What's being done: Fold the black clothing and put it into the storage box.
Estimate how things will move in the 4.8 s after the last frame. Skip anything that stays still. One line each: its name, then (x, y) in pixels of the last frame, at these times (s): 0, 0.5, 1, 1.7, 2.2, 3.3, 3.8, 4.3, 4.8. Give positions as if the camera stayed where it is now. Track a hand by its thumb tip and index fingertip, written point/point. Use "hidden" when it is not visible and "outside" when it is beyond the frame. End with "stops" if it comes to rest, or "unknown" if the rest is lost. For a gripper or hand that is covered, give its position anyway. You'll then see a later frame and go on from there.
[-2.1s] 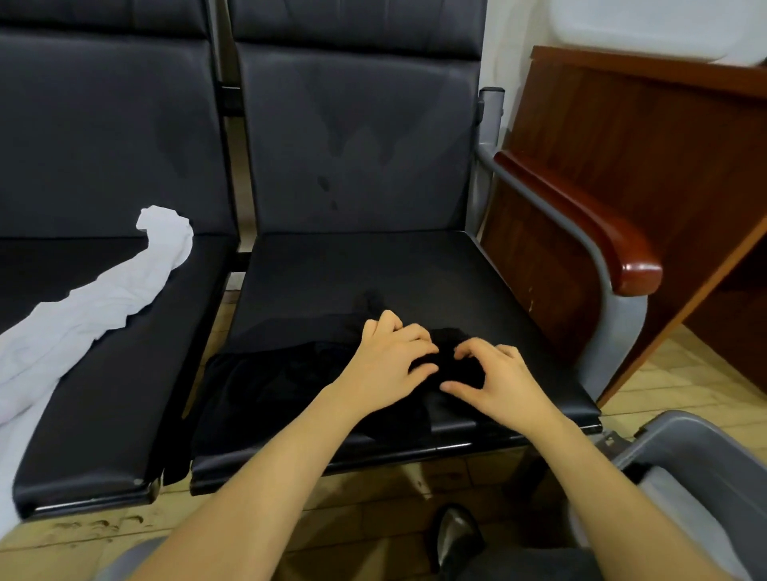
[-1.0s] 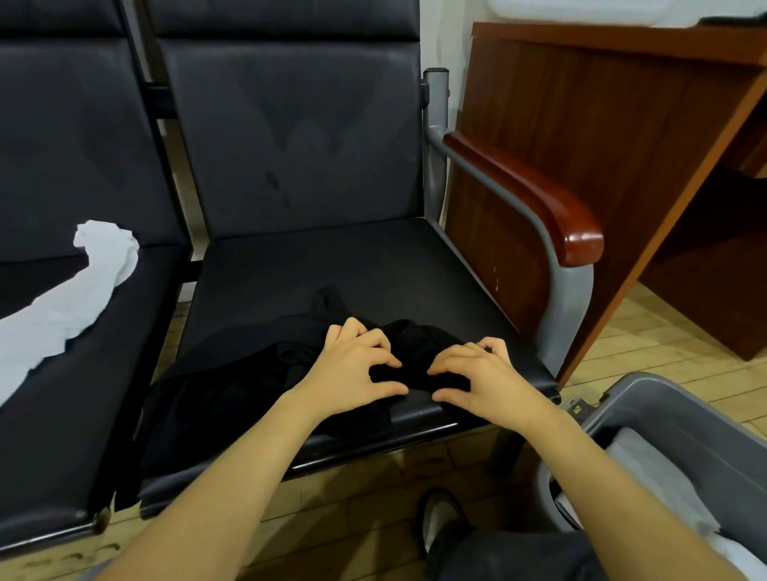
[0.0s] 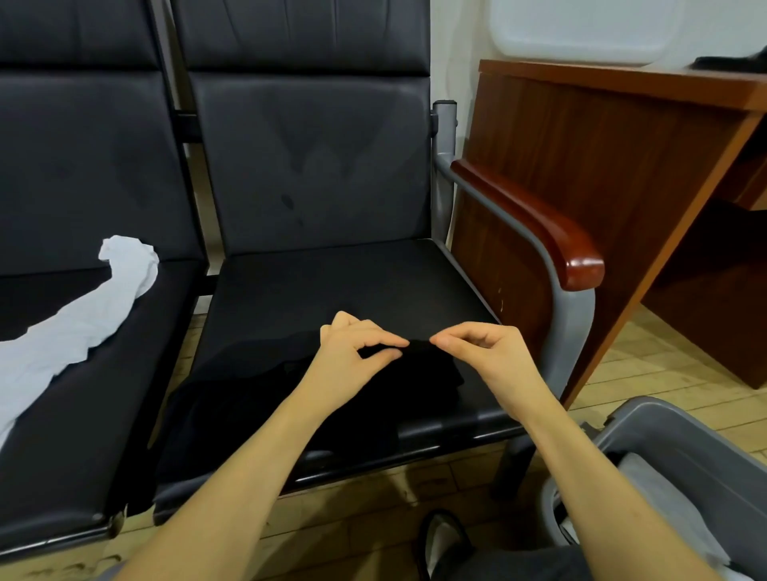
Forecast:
black garment: (360, 405) (316, 390) (297, 390) (270, 394) (276, 330) (313, 355) (319, 388) (341, 448) (342, 436)
left hand: (400, 351)/(412, 341) (266, 376)/(273, 365) (249, 401)/(245, 389) (188, 250)/(192, 243) outside (21, 85)/(11, 99) outside outside (205, 311)/(206, 307)
right hand: (438, 342)/(432, 335) (395, 357)/(389, 350) (356, 359)/(350, 355) (389, 247)/(381, 251) outside (480, 165)/(486, 158) (535, 109)/(534, 113) (593, 100)/(572, 109) (447, 287)/(446, 284)

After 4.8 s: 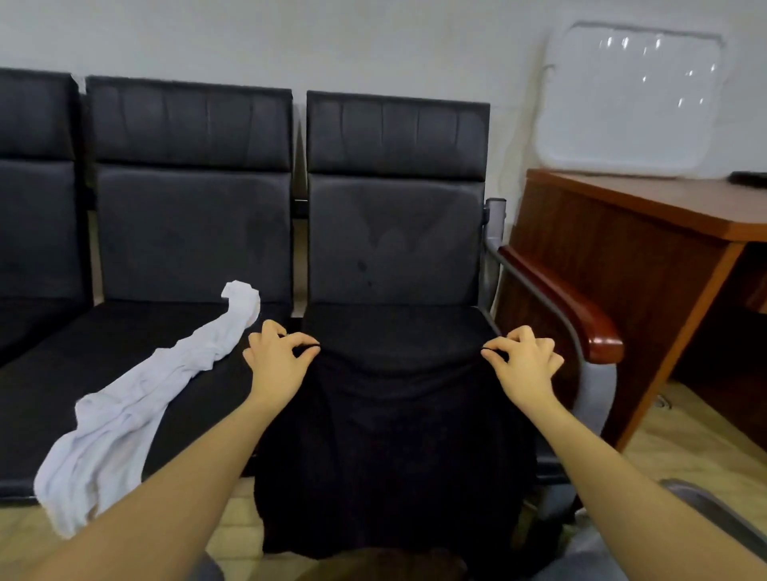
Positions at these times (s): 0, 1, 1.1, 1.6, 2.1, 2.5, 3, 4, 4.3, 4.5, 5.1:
black garment: (398, 449) (397, 456) (400, 455) (397, 441) (401, 373) (402, 394) (400, 413) (391, 424) (382, 419) (394, 420) (389, 434)
left hand: (314, 342)/(314, 340) (325, 372)/(322, 374) (326, 367)/(324, 369) (332, 333)/(329, 335) (344, 264)/(341, 265) (338, 300)/(332, 307) (309, 391)/(301, 407) (325, 395)/(316, 378) (308, 389)/(293, 376) (302, 393)/(289, 376) (303, 371)/(304, 348)
right hand: (487, 346)/(486, 345) (460, 390)/(470, 376) (461, 391)/(471, 384) (471, 342)/(468, 341) (459, 275)/(460, 275) (468, 317)/(466, 319) (478, 406)/(473, 411) (404, 398)/(410, 382) (399, 397)/(402, 379) (411, 401)/(412, 382) (377, 409)/(381, 385)

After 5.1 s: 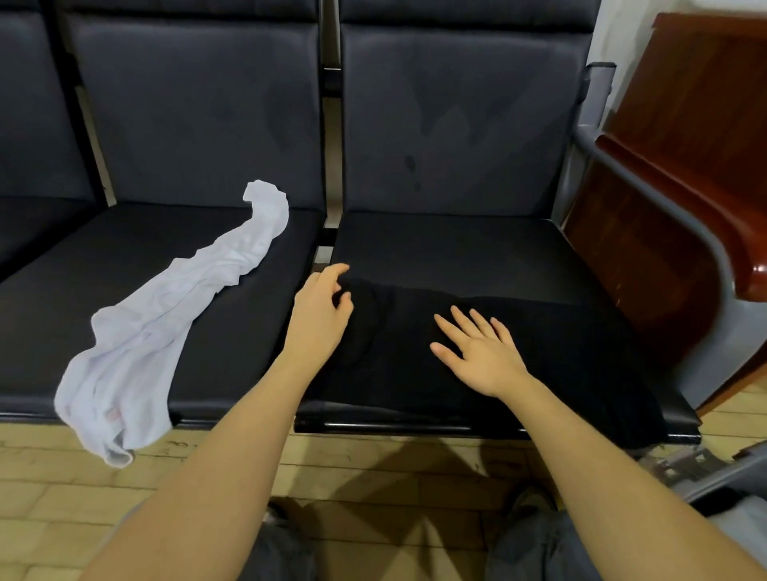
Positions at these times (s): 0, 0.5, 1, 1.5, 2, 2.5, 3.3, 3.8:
black garment: (449, 371) (447, 361) (515, 376) (527, 373) (491, 367) (467, 344) (483, 338) (470, 335)
left hand: (345, 292)/(345, 264) (404, 278)/(413, 247) (553, 304)/(555, 274) (526, 293)/(523, 269) (460, 327)/(459, 300) (439, 312)/(431, 287) (473, 350)/(465, 308) (469, 374)/(456, 327)
right hand: (434, 341)/(437, 312) (467, 336)/(466, 308) (563, 340)/(554, 325) (575, 318)/(564, 308) (526, 325)/(525, 309) (490, 323)/(489, 303) (538, 321)/(533, 309) (488, 343)/(488, 310)

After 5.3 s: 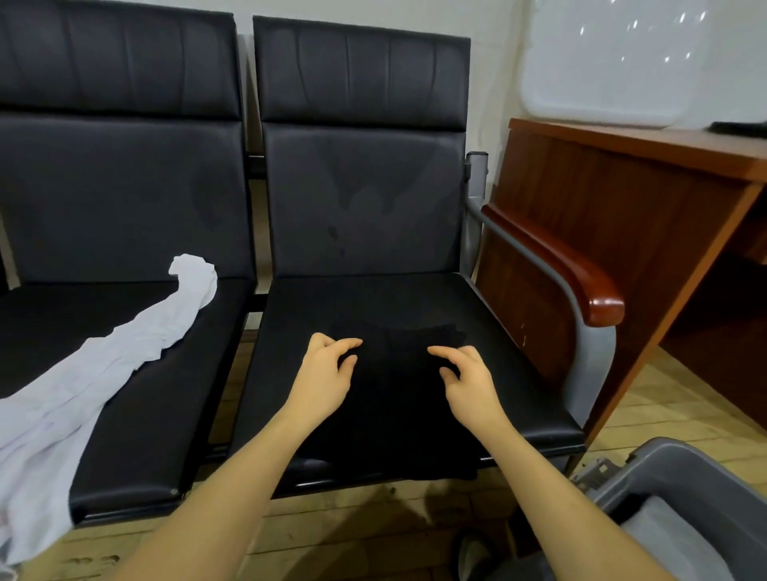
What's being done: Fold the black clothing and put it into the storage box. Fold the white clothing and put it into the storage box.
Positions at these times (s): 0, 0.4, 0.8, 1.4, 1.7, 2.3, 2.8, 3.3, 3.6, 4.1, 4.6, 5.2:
black garment: (398, 398) (424, 343) (577, 345) (738, 541) outside outside outside outside outside hidden hidden hidden
white garment: (90, 371) (90, 371) (90, 371) (90, 371) (90, 371) (90, 371) (90, 371) (90, 371) (90, 371) (90, 371) (90, 371) (150, 390)
left hand: (353, 352)/(358, 331) (367, 296)/(368, 263) (539, 291)/(545, 252) (724, 474)/(730, 446) (673, 537)/(685, 503) (673, 551)/(683, 529) (731, 507)/(728, 477) (657, 385)/(657, 351) (463, 326)/(465, 290) (147, 353)/(152, 333) (40, 410)/(37, 383) (103, 399)/(104, 385)
right hand: (445, 367)/(429, 344) (495, 318)/(482, 283) (675, 341)/(670, 299) outside outside outside/(695, 560) (766, 554)/outside (723, 425)/(718, 395) (520, 343)/(518, 317) (228, 336)/(225, 316) (95, 395)/(84, 373) (166, 375)/(173, 383)

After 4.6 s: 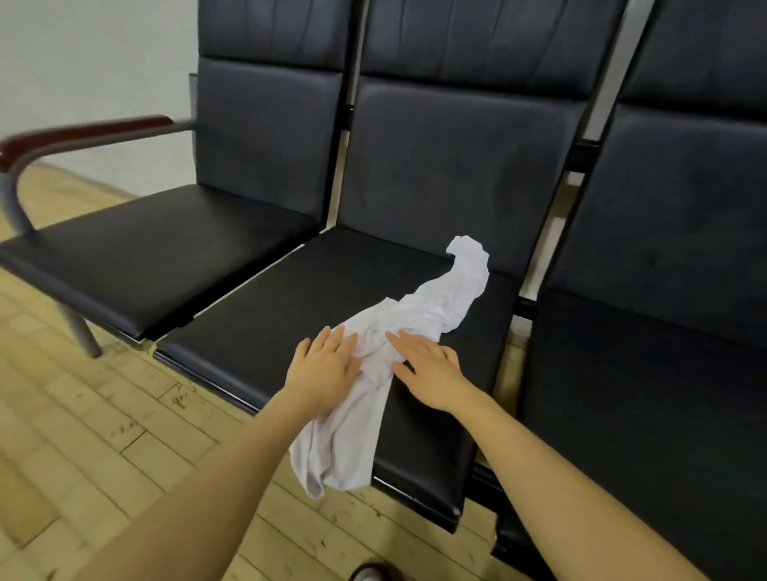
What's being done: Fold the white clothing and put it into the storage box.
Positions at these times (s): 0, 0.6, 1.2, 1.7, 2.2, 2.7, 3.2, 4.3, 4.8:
white garment: (378, 353) (427, 374) (434, 378) (717, 367) outside outside outside outside outside
left hand: (356, 356)/(354, 328) (403, 371)/(400, 354) (402, 351)/(402, 337) (591, 262)/(586, 229) outside (754, 425)/(735, 416) (609, 458)/(603, 434) (568, 444)/(577, 424) (564, 423)/(567, 415)
right hand: (394, 362)/(387, 334) (457, 374)/(455, 380) (474, 365)/(461, 343) outside/(755, 305) outside outside outside (695, 476)/(665, 468) (646, 467)/(624, 454)

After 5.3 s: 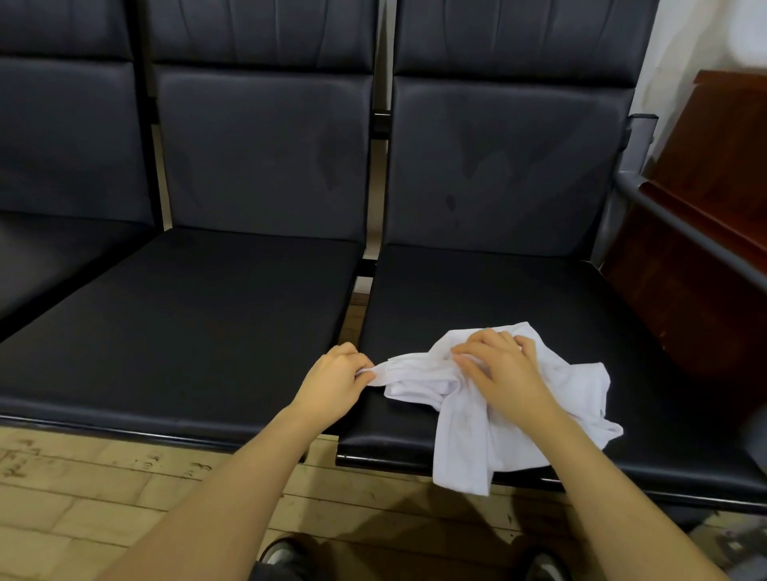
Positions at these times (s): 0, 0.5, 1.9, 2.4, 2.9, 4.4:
white garment: (485, 405) (492, 402) (536, 404) (528, 410) (530, 405) (558, 343)
left hand: (372, 367)/(375, 365) (440, 315)/(447, 297) (562, 331)/(558, 324) (575, 342)/(569, 354) (505, 324)/(528, 310) (490, 86)/(495, 96)
right hand: (458, 352)/(449, 352) (522, 357)/(511, 355) (591, 351)/(593, 340) (571, 382)/(583, 356) (585, 357)/(568, 345) outside/(760, 98)

